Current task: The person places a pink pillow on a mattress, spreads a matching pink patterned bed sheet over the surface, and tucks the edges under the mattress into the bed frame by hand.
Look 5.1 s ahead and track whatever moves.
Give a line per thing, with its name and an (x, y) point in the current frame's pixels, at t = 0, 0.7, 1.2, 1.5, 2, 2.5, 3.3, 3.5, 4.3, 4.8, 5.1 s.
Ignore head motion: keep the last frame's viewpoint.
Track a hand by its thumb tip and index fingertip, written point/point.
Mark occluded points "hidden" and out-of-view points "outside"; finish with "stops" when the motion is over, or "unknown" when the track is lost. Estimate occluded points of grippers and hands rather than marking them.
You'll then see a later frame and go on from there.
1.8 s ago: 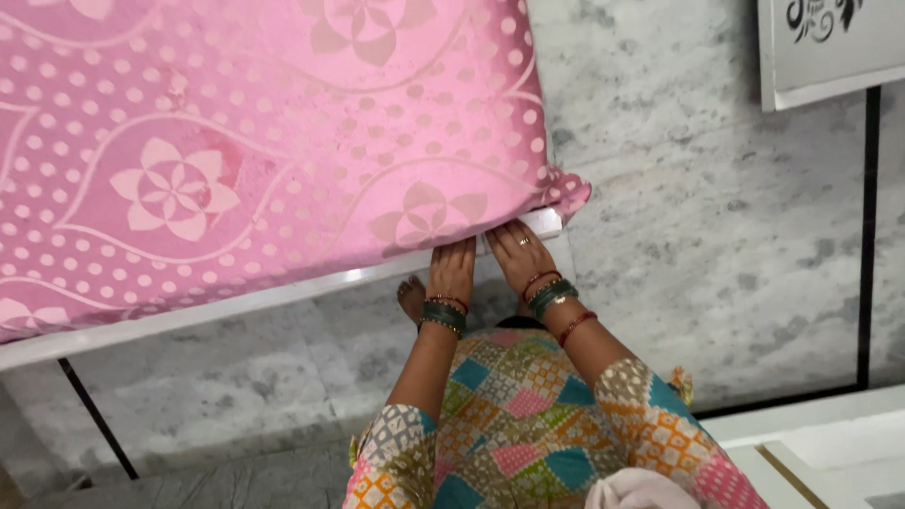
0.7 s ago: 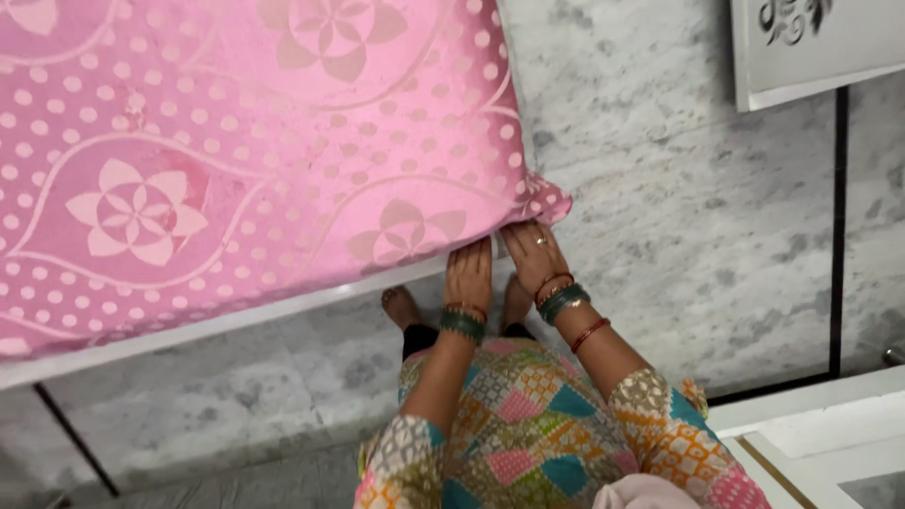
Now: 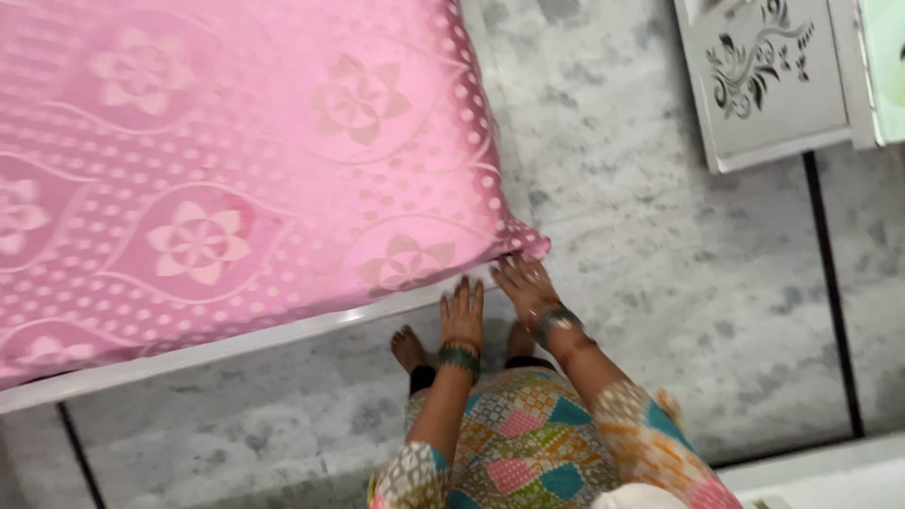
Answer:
pink patterned bed sheet: (247, 163) (247, 163) (247, 163) (247, 163) (247, 163) (247, 163) (247, 163) (247, 163) (336, 86) (375, 101) (374, 96)
left hand: (472, 311)/(476, 280) (356, 457)/(330, 434) (348, 355)/(313, 346) (395, 262)/(348, 244) (478, 287)/(439, 287) (575, 309)/(550, 323) (633, 286)/(609, 295) (598, 257)/(580, 264) (537, 247)/(537, 255) (544, 240)/(536, 234) (551, 227)/(559, 225)
right hand: (517, 300)/(496, 266) (710, 366)/(700, 336) (534, 270)/(497, 261) (549, 205)/(511, 202) (538, 131)/(504, 143) (566, 35)/(537, 52) (604, 77)/(583, 97) (578, 67)/(561, 87) (476, 225)/(449, 239) stops

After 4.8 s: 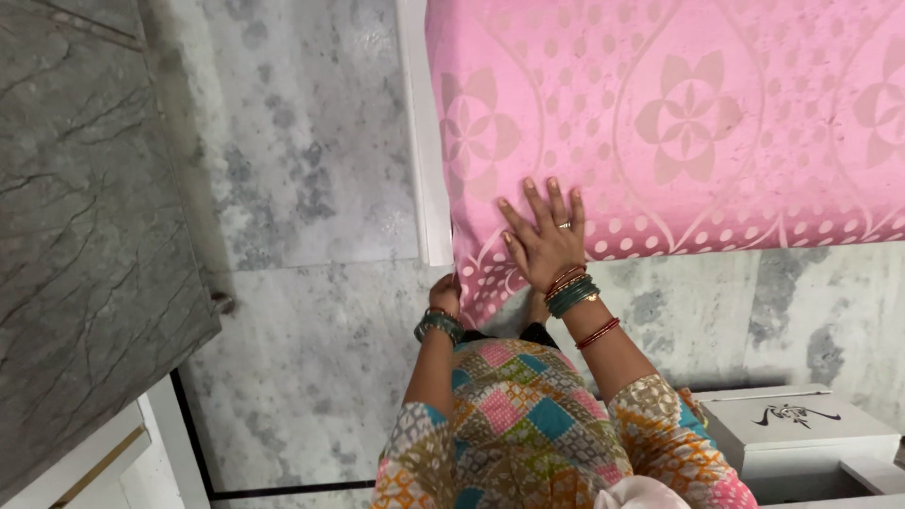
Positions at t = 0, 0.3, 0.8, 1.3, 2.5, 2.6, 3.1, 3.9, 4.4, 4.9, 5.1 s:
pink patterned bed sheet: (658, 127) (663, 128) (672, 129) (662, 146) (648, 146) (648, 144) (622, 153) (623, 159) (628, 140) stops
left hand: (457, 279)/(464, 270) (469, 287)/(468, 294) (464, 298)/(457, 289) (454, 254)/(462, 250) (440, 276)/(434, 268) (448, 252)/(442, 235) (433, 247)/(450, 235) (421, 279)/(425, 277) (441, 243)/(448, 231) (436, 232)/(450, 223) (431, 222)/(458, 215)
right hand: (506, 235)/(501, 201) (509, 234)/(502, 203) (536, 289)/(553, 270) (599, 262)/(589, 255) (609, 260)/(593, 256) (589, 264)/(572, 263) (499, 278)/(506, 267) (546, 276)/(526, 271) (543, 252)/(524, 235) (550, 260)/(529, 243) (552, 276)/(533, 261)

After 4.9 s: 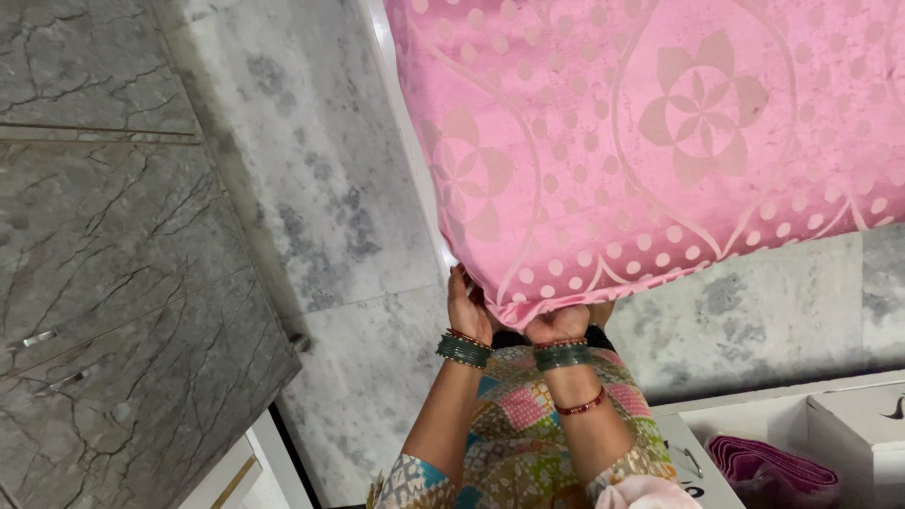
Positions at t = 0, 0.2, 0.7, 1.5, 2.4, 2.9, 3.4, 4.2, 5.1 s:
pink patterned bed sheet: (636, 134) (635, 138) (646, 147) (623, 155) (630, 173) (622, 161) (615, 152) (635, 164) (654, 173)
left hand: (453, 269)/(467, 256) (444, 262)/(472, 247) (440, 264)/(475, 235) (442, 264)/(454, 259) (497, 286)/(485, 257) (519, 296)/(475, 263) (451, 285)/(469, 262) (498, 278)/(509, 265) (513, 306)/(512, 308)
right hand: (574, 277)/(549, 264) (581, 291)/(557, 280) (563, 319)/(547, 299) (574, 262)/(548, 252) (542, 388)/(535, 368) (518, 328)/(515, 314) (578, 291)/(554, 270) (657, 343)/(596, 316) (558, 373)/(555, 371)

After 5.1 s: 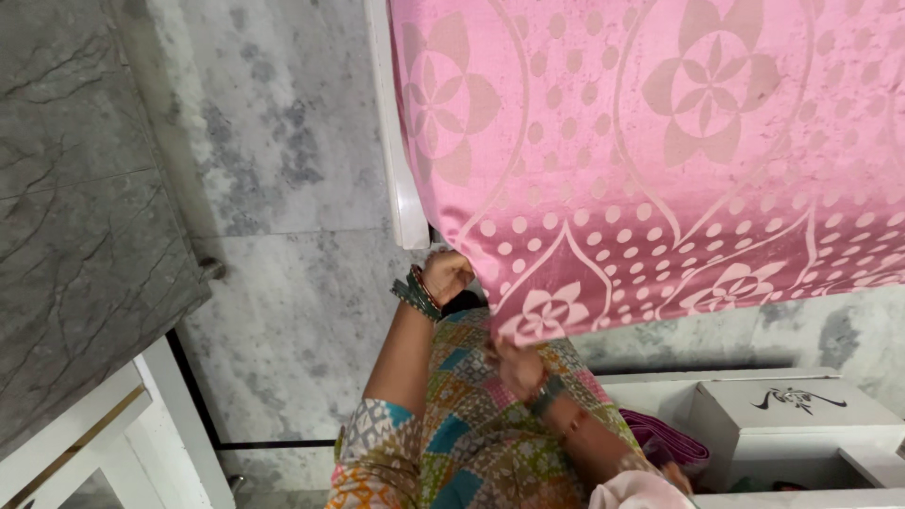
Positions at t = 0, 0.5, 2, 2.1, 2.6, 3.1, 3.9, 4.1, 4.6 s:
pink patterned bed sheet: (643, 148) (620, 122) (649, 107) (642, 109) (627, 114) (633, 117) (638, 110) (646, 113) (675, 99)
left hand: (468, 264)/(467, 266) (483, 286)/(485, 263) (424, 185)/(450, 160) (418, 189)/(446, 164) (414, 238)/(430, 226) (419, 213)/(441, 184) (421, 197)/(461, 193) (422, 206)/(447, 184) (447, 243)/(457, 226)
right hand: (500, 339)/(498, 336) (484, 243)/(476, 238) (544, 241)/(529, 229) (538, 247)/(524, 232) (527, 207)/(501, 186) (532, 231)/(508, 214) (540, 222)/(528, 206) (540, 233)/(523, 221) (439, 256)/(432, 228)

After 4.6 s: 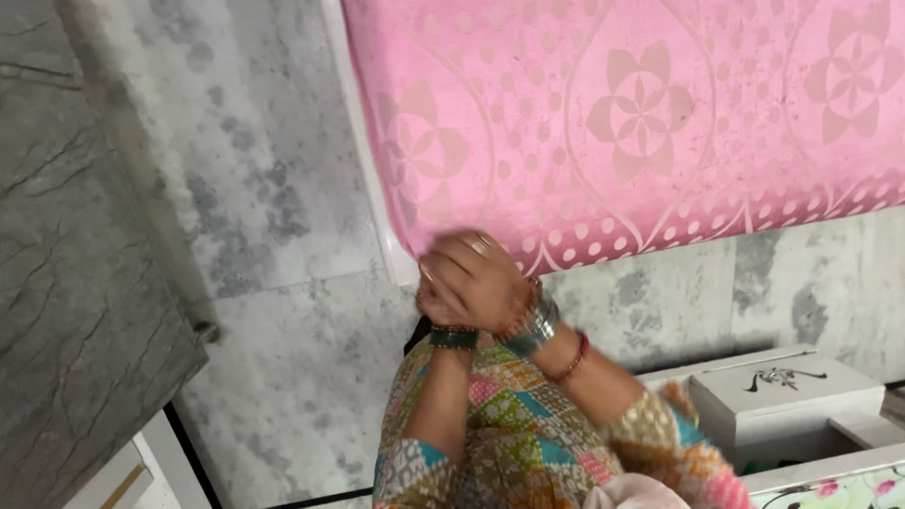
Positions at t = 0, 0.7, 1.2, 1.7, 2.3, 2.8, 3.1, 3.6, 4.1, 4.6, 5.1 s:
pink patterned bed sheet: (615, 124) (578, 115) (601, 42) (600, 57) (542, 112) (521, 119) (518, 117) (523, 118) (514, 121) (515, 124) (518, 115)
left hand: (439, 270)/(446, 254) (416, 269)/(424, 251) (377, 245)/(391, 219) (361, 194)/(397, 190) (365, 216)/(400, 203) (363, 222)/(395, 216) (369, 231)/(392, 225) (388, 227)/(410, 219) (372, 234)/(401, 244) (395, 242)/(410, 246) (355, 156)/(380, 146)
right hand: (439, 279)/(430, 256) (412, 243)/(418, 222) (379, 309)/(388, 258) (359, 262)/(411, 227) (348, 225)/(408, 224) (366, 242)/(404, 218) (388, 254)/(408, 228) (389, 254)/(402, 226) (378, 257)/(403, 233) (382, 265)/(392, 243) (368, 216)/(396, 187)

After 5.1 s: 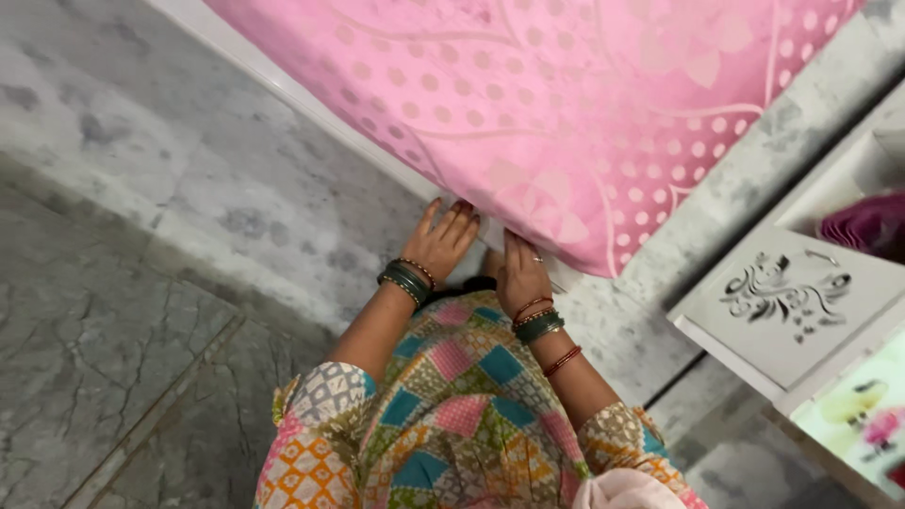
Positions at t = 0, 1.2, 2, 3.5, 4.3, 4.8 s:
pink patterned bed sheet: (559, 102) (560, 75) (549, 39) (469, 39) (466, 71) (458, 65)
left hand: (466, 241)/(476, 219) (442, 223)/(453, 195) (467, 207)/(462, 204) (383, 176)/(390, 155) (394, 201)/(408, 178) (407, 196)/(414, 174)
right hand: (507, 272)/(510, 236) (467, 255)/(469, 207) (477, 237)/(473, 220) (406, 196)/(397, 162) (415, 219)/(421, 191) (418, 213)/(419, 193)

